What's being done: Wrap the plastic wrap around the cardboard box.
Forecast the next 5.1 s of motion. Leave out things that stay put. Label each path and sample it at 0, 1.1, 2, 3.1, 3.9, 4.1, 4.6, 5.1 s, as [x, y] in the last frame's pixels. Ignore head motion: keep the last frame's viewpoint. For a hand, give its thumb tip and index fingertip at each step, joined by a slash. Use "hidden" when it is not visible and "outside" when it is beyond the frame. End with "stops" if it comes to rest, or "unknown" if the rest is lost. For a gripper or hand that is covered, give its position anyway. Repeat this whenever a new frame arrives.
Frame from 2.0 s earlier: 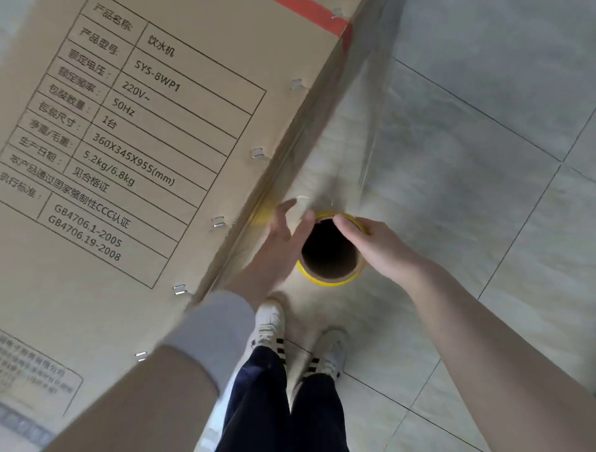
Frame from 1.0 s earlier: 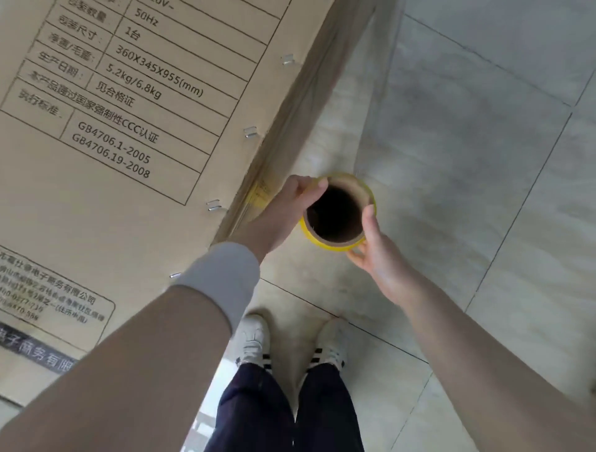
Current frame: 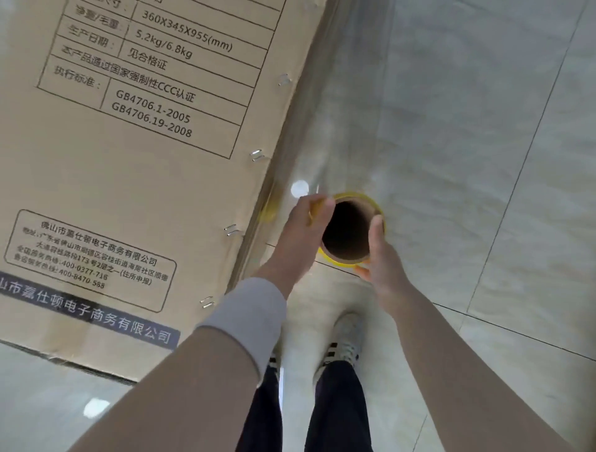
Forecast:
yellow roll of plastic wrap: [349, 229] [315, 332] [278, 379] [239, 423] outside [167, 438] outside outside
left hand: [333, 197]/[331, 198] [281, 311]/[286, 303] [252, 356]/[261, 338] [214, 405]/[218, 383] outside/[164, 411] [156, 429]/[168, 390] [81, 449]/[134, 404] outside/[148, 425]
right hand: [367, 215]/[343, 230] [319, 302]/[312, 321] [285, 349]/[281, 336] [246, 398]/[247, 388] [185, 425]/[192, 411] [176, 418]/[187, 398] [139, 427]/[167, 397] outside/[169, 410]

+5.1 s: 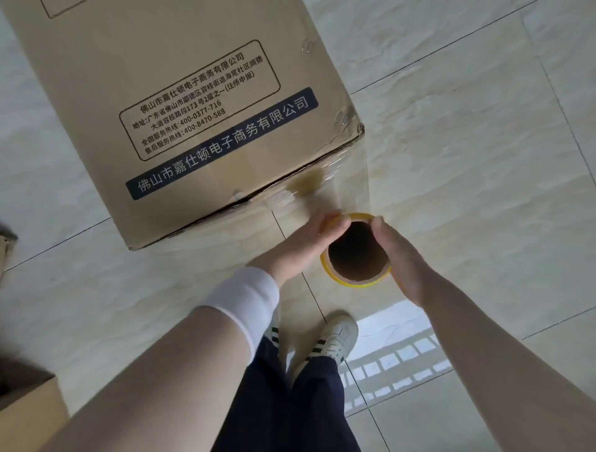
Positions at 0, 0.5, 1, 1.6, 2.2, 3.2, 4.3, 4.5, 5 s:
yellow roll of plastic wrap: [357, 250] [293, 294] [284, 289] [263, 319] [209, 323] [161, 309] [114, 297] [117, 292] [96, 295]
left hand: [358, 212]/[354, 217] [268, 263]/[275, 266] [278, 259]/[272, 257] [236, 297]/[240, 287] [186, 300]/[207, 283] [158, 273]/[158, 276] [103, 267]/[133, 271] [126, 261]/[144, 248] [96, 275]/[128, 259]
right hand: [363, 213]/[358, 215] [286, 262]/[295, 256] [299, 266]/[310, 265] [245, 284]/[270, 273] [224, 297]/[249, 290] [174, 293]/[209, 293] [122, 269]/[164, 267] [129, 268]/[180, 266] [119, 287]/[158, 283]

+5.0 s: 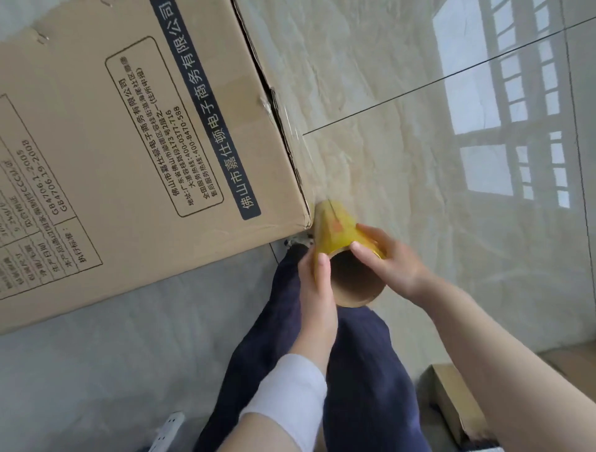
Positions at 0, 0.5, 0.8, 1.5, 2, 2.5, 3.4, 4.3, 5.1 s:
yellow roll of plastic wrap: [351, 266] [343, 281] [332, 283] [299, 321] [243, 331] [202, 334] [146, 350] [94, 364] [67, 375]
left hand: [329, 248]/[322, 240] [322, 251]/[318, 232] [315, 258]/[313, 242] [298, 293]/[302, 274] [227, 314]/[231, 296] [186, 312]/[203, 288] [126, 330]/[144, 314] [70, 354]/[88, 353] [41, 368]/[60, 358]
right hand: [347, 243]/[352, 222] [328, 257]/[336, 230] [350, 272]/[343, 262] [314, 320]/[303, 303] [240, 313]/[262, 291] [217, 320]/[209, 327] [148, 338]/[150, 336] [104, 349]/[108, 348] [58, 360]/[92, 345]

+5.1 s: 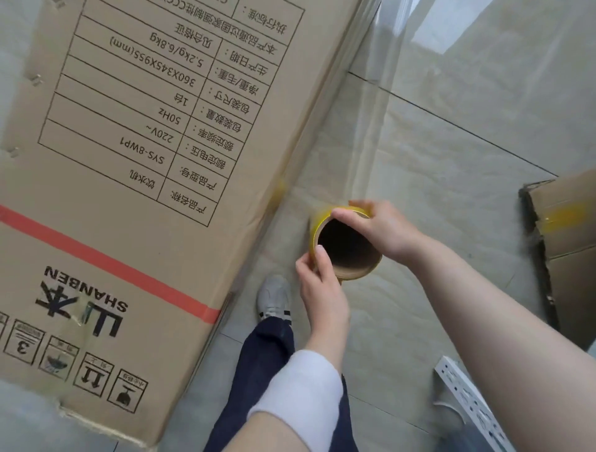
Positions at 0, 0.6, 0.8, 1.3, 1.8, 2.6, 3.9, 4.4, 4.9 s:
yellow roll of plastic wrap: [346, 242] [329, 273] [314, 298] [302, 292] [304, 329] [277, 374] [240, 428] outside outside
left hand: [318, 244]/[320, 250] [304, 243]/[301, 240] [278, 294]/[286, 291] [287, 270]/[280, 267] [286, 297]/[280, 291] [255, 345]/[253, 343] [239, 406]/[248, 378] outside/[211, 396] outside/[190, 441]
right hand: [330, 208]/[338, 209] [343, 239]/[333, 261] [294, 271]/[318, 248] [327, 282]/[304, 288] [308, 306]/[309, 294] [274, 343]/[276, 337] [257, 436]/[254, 401] [217, 436]/[244, 396] outside

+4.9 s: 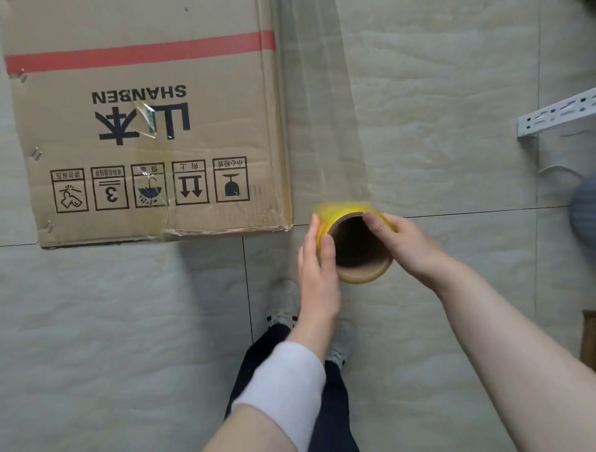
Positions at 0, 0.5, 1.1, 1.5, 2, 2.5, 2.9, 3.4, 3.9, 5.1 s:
yellow roll of plastic wrap: [356, 245] [347, 259] [294, 311] [285, 309] [235, 335] [200, 331] [193, 338] [134, 338] [136, 340] [23, 292]
left hand: [332, 229]/[320, 208] [339, 225]/[339, 211] [270, 291]/[271, 292] [283, 286]/[272, 276] [218, 315]/[222, 307] [167, 318]/[200, 292] [185, 316]/[200, 283] [117, 314]/[143, 308] [136, 325]/[164, 300] [13, 277]/[45, 267]
right hand: [360, 212]/[348, 227] [373, 232]/[354, 229] [274, 281]/[294, 266] [300, 303]/[309, 282] [232, 313]/[272, 288] [209, 315]/[238, 300] [201, 322]/[234, 299] [143, 313]/[156, 317] [157, 353]/[180, 318] [16, 283]/[97, 272]

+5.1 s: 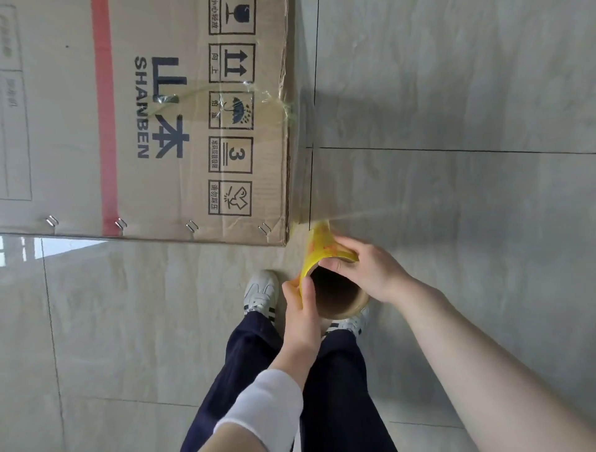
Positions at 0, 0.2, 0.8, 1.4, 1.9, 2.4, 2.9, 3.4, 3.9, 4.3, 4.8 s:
yellow roll of plastic wrap: [333, 281] [338, 277] [275, 310] [215, 329] [195, 339] [143, 342] [99, 341] [104, 348] [51, 331] [50, 328] [7, 340]
left hand: [313, 272]/[314, 274] [322, 267]/[314, 240] [261, 292]/[262, 277] [191, 314]/[209, 292] [191, 315]/[211, 292] [121, 321]/[153, 278] [79, 325]/[104, 314] [94, 337]/[128, 314] [32, 311]/[55, 296] [32, 312]/[76, 295] outside/[25, 290]
right hand: [318, 259]/[327, 233] [349, 250]/[349, 234] [273, 283]/[294, 261] [214, 310]/[223, 305] [202, 342]/[213, 317] [142, 318]/[150, 327] [90, 322]/[108, 330] [122, 353]/[124, 327] [54, 304]/[71, 305] [65, 325]/[68, 322] [21, 318]/[30, 331]

